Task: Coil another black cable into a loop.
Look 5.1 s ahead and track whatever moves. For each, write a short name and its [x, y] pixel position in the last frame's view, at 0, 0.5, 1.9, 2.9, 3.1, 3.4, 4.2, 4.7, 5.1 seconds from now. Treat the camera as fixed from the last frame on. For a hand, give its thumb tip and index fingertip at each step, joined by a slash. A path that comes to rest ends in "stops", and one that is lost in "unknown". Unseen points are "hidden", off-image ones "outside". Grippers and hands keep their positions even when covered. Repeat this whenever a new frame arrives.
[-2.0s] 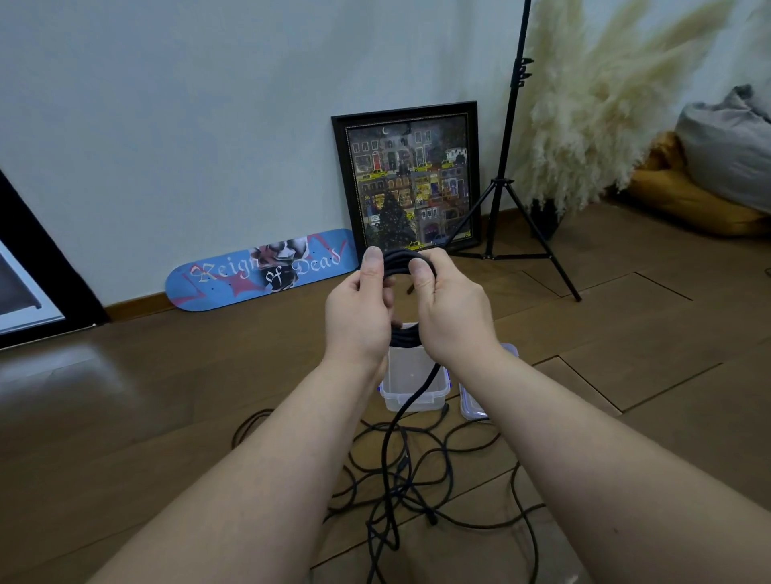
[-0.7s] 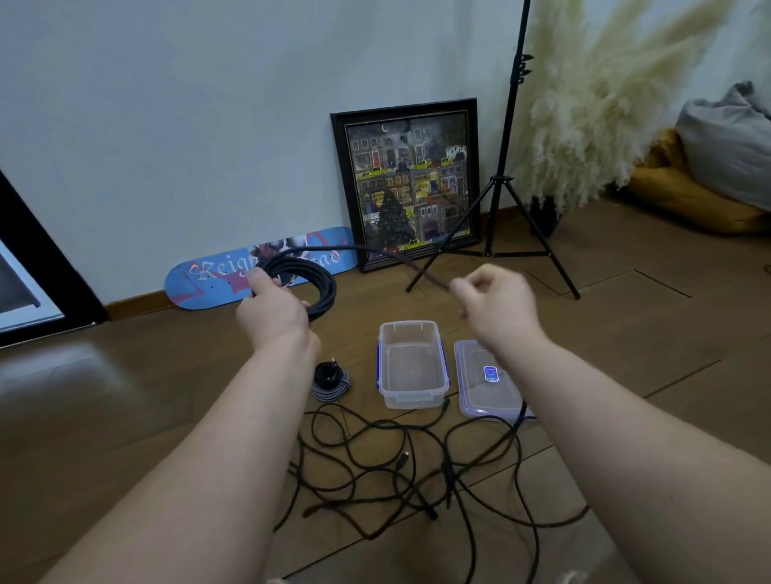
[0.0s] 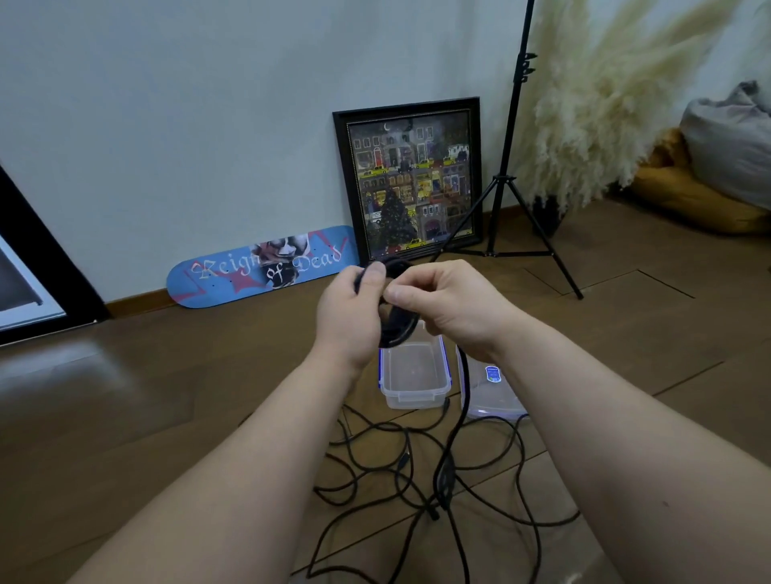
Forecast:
black cable: [392, 307] [388, 309] [378, 290] [410, 308] [409, 308] [406, 307] [414, 303] [419, 297] [407, 296]
left hand: [379, 258]/[383, 290] [359, 262]/[381, 280] [343, 251]/[362, 271] [404, 264]/[406, 286] [400, 265]/[406, 286] [395, 261]/[402, 285] [406, 261]/[414, 273] [404, 251]/[408, 280] [380, 248]/[393, 272]
right hand: [388, 295]/[385, 305] [405, 292]/[413, 298] [367, 333]/[393, 239] [426, 262]/[420, 262] [422, 265]/[419, 268] [420, 258]/[400, 250] [432, 247]/[420, 274] [437, 239]/[436, 279] [415, 254]/[409, 263]

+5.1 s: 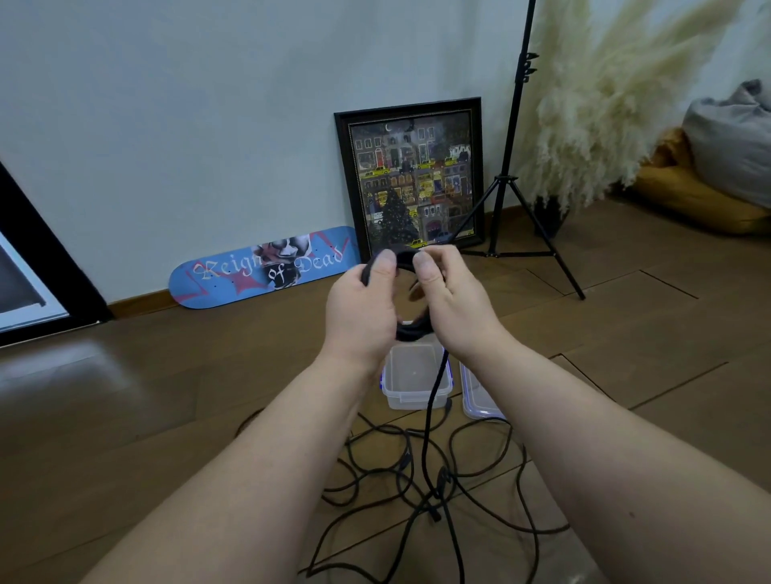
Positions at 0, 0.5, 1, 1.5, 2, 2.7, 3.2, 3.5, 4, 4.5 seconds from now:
black cable: [408, 296] [313, 277] [309, 281] [295, 284] [366, 300] [402, 305] [377, 298] [390, 297] [383, 301] [391, 295]
left hand: [381, 249]/[395, 272] [271, 252]/[296, 268] [266, 256]/[290, 278] [259, 259]/[276, 282] [359, 269]/[359, 285] [400, 258]/[393, 289] [356, 257]/[370, 272] [377, 257]/[387, 275] [366, 253]/[380, 269] [384, 252]/[388, 270]
right hand: [416, 254]/[411, 263] [441, 311]/[448, 313] [465, 265]/[453, 253] [457, 290]/[437, 275] [391, 307]/[380, 308] [398, 271]/[407, 279] [360, 353]/[385, 243] [366, 343]/[401, 249] [365, 345]/[388, 245] [367, 334]/[398, 241]

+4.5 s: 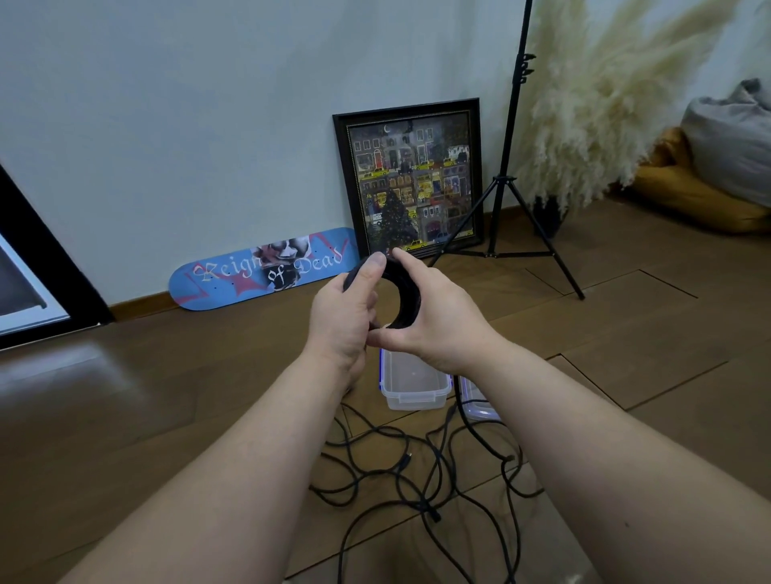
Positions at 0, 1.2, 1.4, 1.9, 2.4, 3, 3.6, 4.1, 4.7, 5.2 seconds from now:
black cable: [387, 297] [406, 309] [407, 307] [410, 304] [411, 295] [411, 300] [316, 291] [352, 298] [406, 321] [400, 320]
left hand: [379, 255]/[383, 273] [389, 267]/[407, 289] [384, 261]/[400, 288] [386, 260]/[400, 283] [389, 248]/[400, 271] [388, 261]/[410, 244] [274, 263]/[294, 249] [329, 260]/[348, 251] [372, 265]/[412, 277] [384, 273]/[406, 274]
right hand: [363, 337]/[393, 244] [423, 263]/[421, 271] [419, 260]/[413, 266] [436, 252]/[405, 272] [428, 241]/[406, 271] [424, 251]/[419, 286] [449, 301]/[446, 298] [385, 294]/[372, 297] [390, 286]/[412, 292] [398, 287]/[411, 284]

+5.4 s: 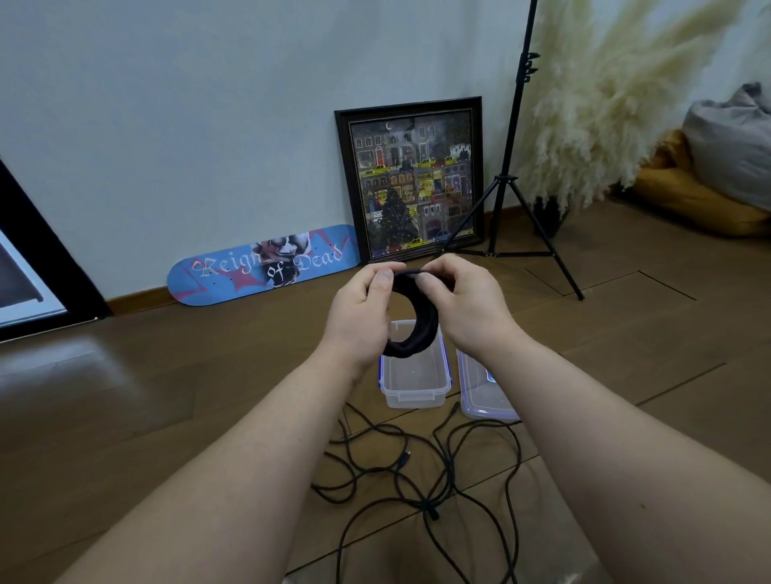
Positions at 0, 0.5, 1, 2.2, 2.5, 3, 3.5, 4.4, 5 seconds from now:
black cable: [405, 313] [418, 314] [421, 308] [384, 293] [401, 288] [389, 285] [352, 287] [330, 295] [334, 300]
left hand: [385, 268]/[410, 268] [399, 265]/[429, 260] [401, 270]/[426, 264] [350, 245]/[372, 238] [368, 253]/[382, 232] [348, 251]/[368, 234] [310, 252]/[331, 241] [288, 262]/[301, 252] [295, 266]/[308, 257]
right hand: [419, 273]/[415, 277] [433, 257]/[434, 284] [434, 249]/[434, 291] [396, 286]/[397, 259] [424, 280]/[407, 268] [405, 277]/[414, 241] [433, 295]/[421, 279] [407, 352]/[377, 345] [400, 318]/[374, 314]

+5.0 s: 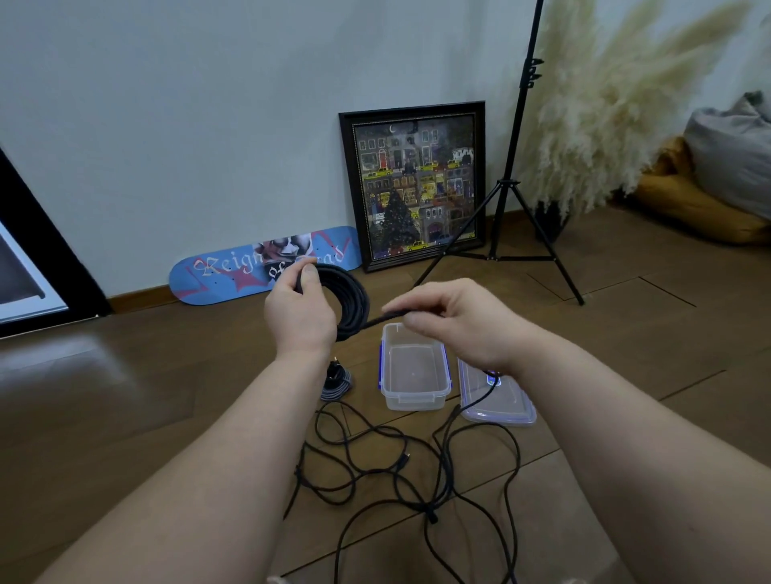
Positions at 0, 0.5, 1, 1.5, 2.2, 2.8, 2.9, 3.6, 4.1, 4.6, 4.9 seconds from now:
black cable: [339, 301] [358, 304] [412, 320] [372, 296] [379, 295] [402, 297] [396, 289] [404, 317] [409, 304] [411, 313] [418, 304]
left hand: [300, 267]/[313, 258] [336, 263]/[351, 256] [395, 273]/[417, 274] [345, 254]/[354, 252] [366, 254]/[371, 250] [387, 250]/[396, 247] [377, 242]/[387, 237] [402, 270]/[402, 273] [400, 251]/[389, 263] [404, 265]/[409, 273] [403, 254]/[406, 264]
right hand: [405, 319]/[378, 315] [411, 321]/[403, 320] [400, 284]/[423, 295] [430, 282]/[432, 291] [410, 277]/[402, 275] [436, 259]/[418, 283] [429, 259]/[408, 257] [423, 294]/[397, 248] [439, 253]/[411, 276] [430, 252]/[425, 291] [447, 251]/[427, 284]

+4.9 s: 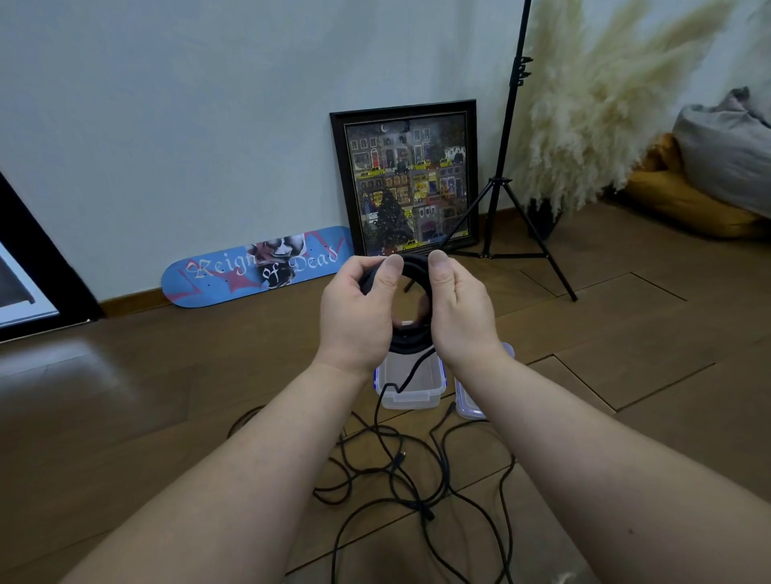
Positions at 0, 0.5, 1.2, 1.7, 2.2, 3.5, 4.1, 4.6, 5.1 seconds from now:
black cable: [407, 303] [407, 307] [311, 287] [295, 301] [334, 308] [390, 304] [382, 305] [374, 302] [386, 308]
left hand: [391, 254]/[395, 263] [391, 256]/[408, 247] [264, 250]/[287, 258] [257, 261]/[273, 265] [311, 263]/[315, 260] [351, 260]/[369, 256] [364, 266]/[368, 257] [362, 264]/[361, 255] [384, 268]/[381, 257]
right hand: [435, 250]/[416, 283] [423, 248]/[420, 287] [462, 308]/[461, 300] [436, 296]/[415, 284] [382, 336]/[360, 335] [413, 262]/[404, 288] [405, 274]/[409, 234] [366, 322]/[393, 262] [417, 286]/[410, 282]

